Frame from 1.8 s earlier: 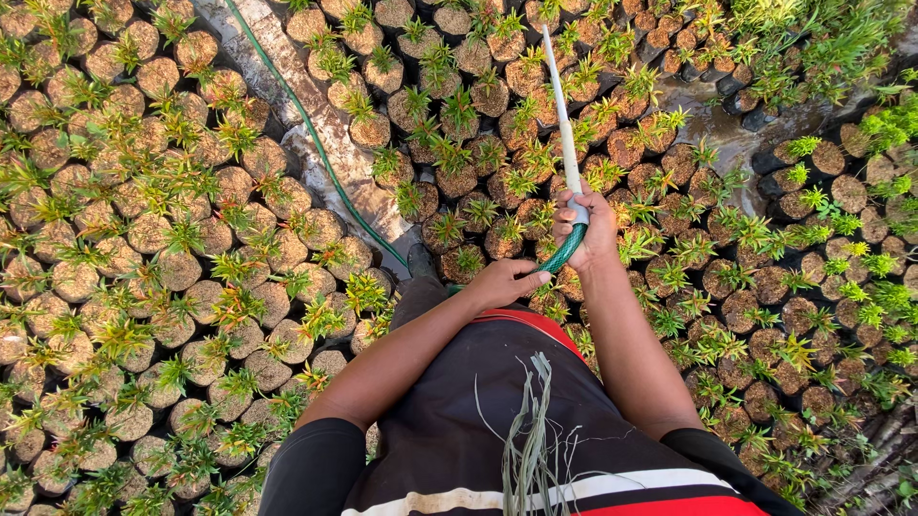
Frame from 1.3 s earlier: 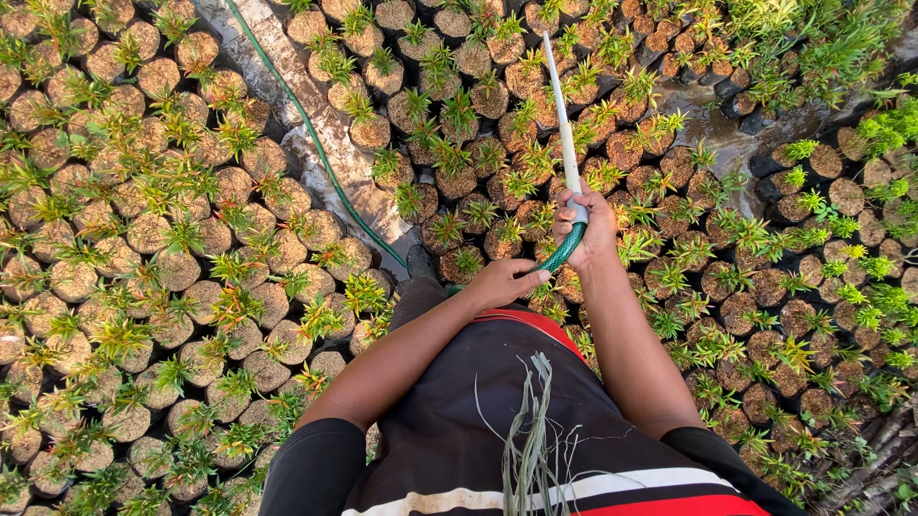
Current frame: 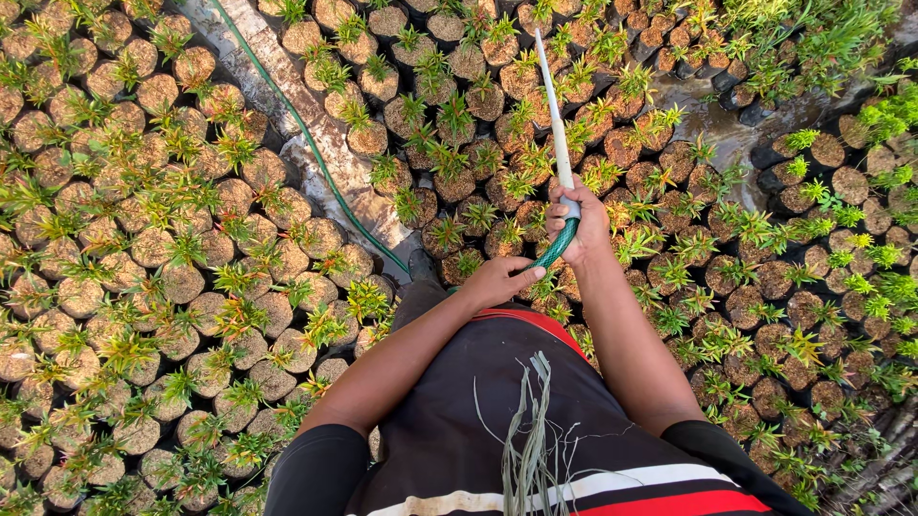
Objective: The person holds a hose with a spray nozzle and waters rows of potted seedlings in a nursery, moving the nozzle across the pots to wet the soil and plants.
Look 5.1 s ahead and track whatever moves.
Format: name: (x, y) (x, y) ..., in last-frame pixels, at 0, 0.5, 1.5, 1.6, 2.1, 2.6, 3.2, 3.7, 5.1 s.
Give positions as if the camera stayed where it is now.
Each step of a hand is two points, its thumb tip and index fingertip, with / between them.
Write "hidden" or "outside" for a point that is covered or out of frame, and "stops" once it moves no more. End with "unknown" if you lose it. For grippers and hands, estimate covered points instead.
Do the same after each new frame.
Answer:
green hose with white spray nozzle: (561, 148) (559, 148) (557, 144) (558, 143) (549, 140) (544, 133) (535, 118) (537, 101) (533, 82)
left hand: (543, 272)/(539, 272) (543, 271)/(539, 274) (532, 272)/(529, 274) (530, 272)/(526, 276) (526, 269)/(516, 281) (518, 261)/(516, 270) (503, 244)/(498, 258) (492, 229)/(485, 243) (480, 207)/(470, 224)
right hand: (566, 185)/(566, 168) (566, 186)/(565, 169) (560, 189)/(562, 171) (559, 189)/(563, 168) (552, 186)/(555, 165) (547, 176)/(550, 159) (534, 158)/(540, 144) (530, 144)/(540, 128) (520, 121)/(527, 109)

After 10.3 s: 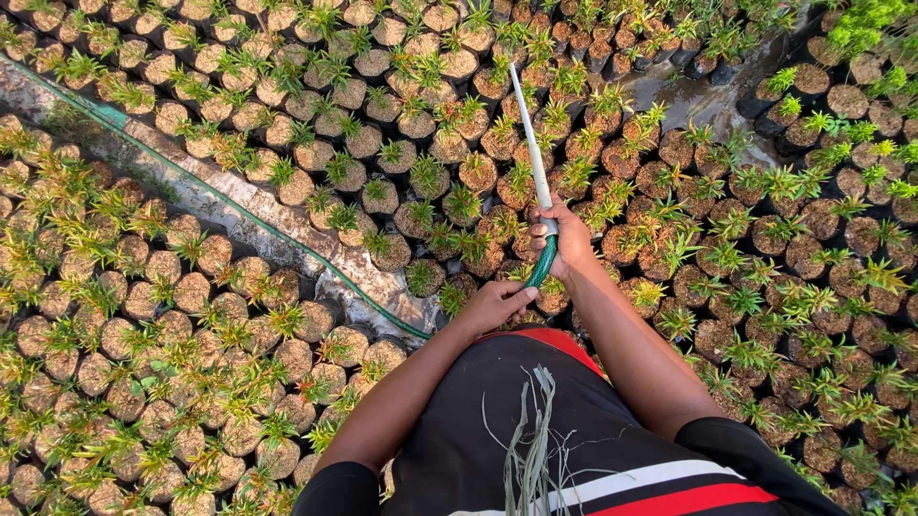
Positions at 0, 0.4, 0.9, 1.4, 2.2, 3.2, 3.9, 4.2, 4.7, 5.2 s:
green hose with white spray nozzle: (538, 166) (536, 162) (539, 166) (538, 164) (538, 164) (526, 151) (524, 151) (522, 153) stops
left hand: (533, 291)/(537, 302) (534, 289)/(535, 302) (535, 289)/(536, 301) (535, 289)/(534, 301) (539, 293)/(529, 311) (552, 284)/(552, 293) (552, 281)/(548, 298) (546, 282)/(541, 301) (537, 282)/(535, 298) (530, 284)/(532, 296)
right hand: (542, 205)/(546, 185) (542, 204)/(543, 182) (543, 204)/(546, 184) (540, 204)/(542, 183) (544, 205)/(546, 186) (544, 197)/(539, 173) (543, 196)/(537, 170) (539, 197)/(535, 176) (530, 198)/(530, 180) (528, 200)/(526, 177)

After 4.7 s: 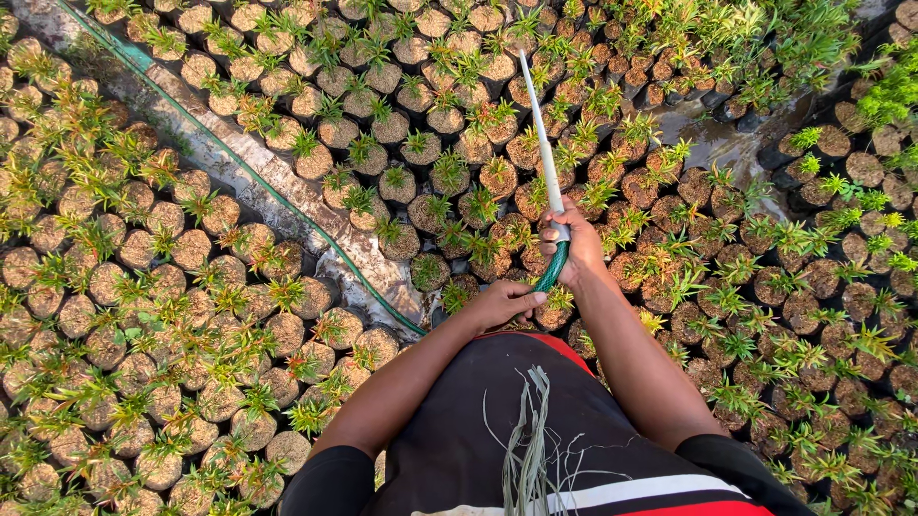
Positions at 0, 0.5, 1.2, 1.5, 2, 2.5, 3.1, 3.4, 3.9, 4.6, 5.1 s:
green hose with white spray nozzle: (548, 166) (547, 166) (540, 164) (533, 165) (530, 165) (531, 161) (536, 168) (541, 175) (548, 178) (560, 183) (562, 187)
left hand: (546, 295)/(541, 311) (539, 296)/(537, 308) (527, 291)/(526, 304) (520, 292)/(515, 305) (517, 290)/(512, 303) (527, 287)/(521, 301) (534, 297)/(528, 311) (540, 308)/(532, 322) (551, 314)/(541, 330) (561, 319)/(549, 335) (566, 321)/(559, 335)
right hand: (554, 212)/(556, 193) (551, 213)/(553, 190) (542, 208)/(543, 185) (535, 208)/(539, 182) (530, 206)/(533, 183) (535, 204)/(537, 185) (539, 216)/(542, 198) (546, 225)/(548, 206) (554, 231)/(558, 206) (566, 236)/(568, 212) (571, 239)/(573, 213)

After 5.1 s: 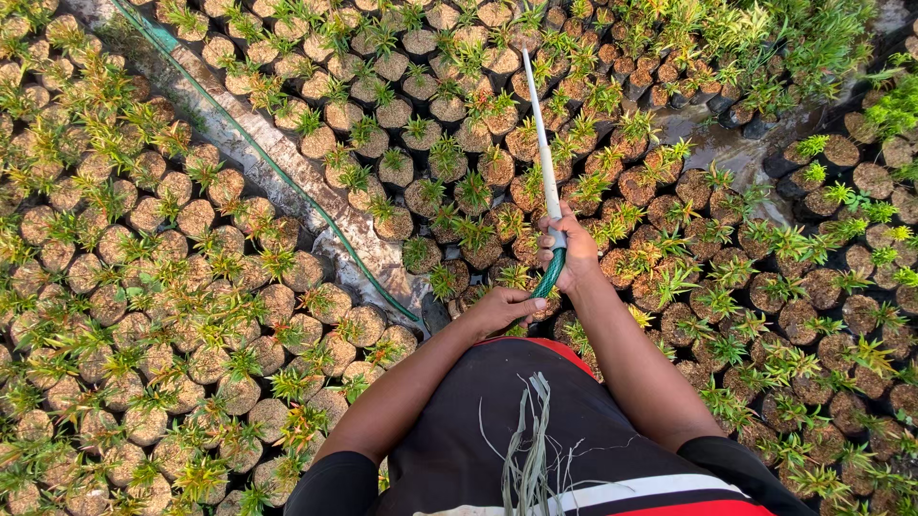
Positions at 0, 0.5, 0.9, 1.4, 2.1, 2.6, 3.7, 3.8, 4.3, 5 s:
green hose with white spray nozzle: (546, 168) (541, 181) (544, 183) (550, 186) (551, 189) stops
left hand: (544, 302)/(537, 317) (547, 310)/(542, 323) (553, 312)/(552, 323) (554, 304)/(557, 315) (556, 308)/(562, 320) (554, 312)/(560, 324) stops
right hand: (552, 218)/(558, 195) (551, 224)/(551, 199) (555, 228)/(553, 202) (562, 232)/(557, 205) (564, 236)/(560, 209) (564, 240)/(560, 214) (558, 242)/(556, 214) stops

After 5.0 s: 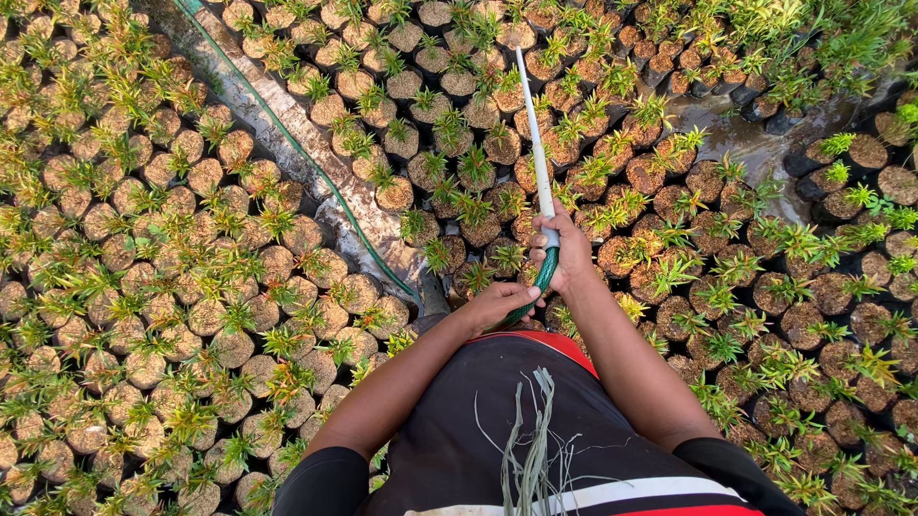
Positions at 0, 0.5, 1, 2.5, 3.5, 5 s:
green hose with white spray nozzle: (541, 166) (540, 166) (539, 167) (539, 167) (526, 178) (526, 183)
left hand: (536, 289)/(543, 305) (536, 288)/(543, 303) (536, 289)/(542, 304) (538, 287)/(545, 304) (539, 288)/(546, 302) (546, 514)/outside

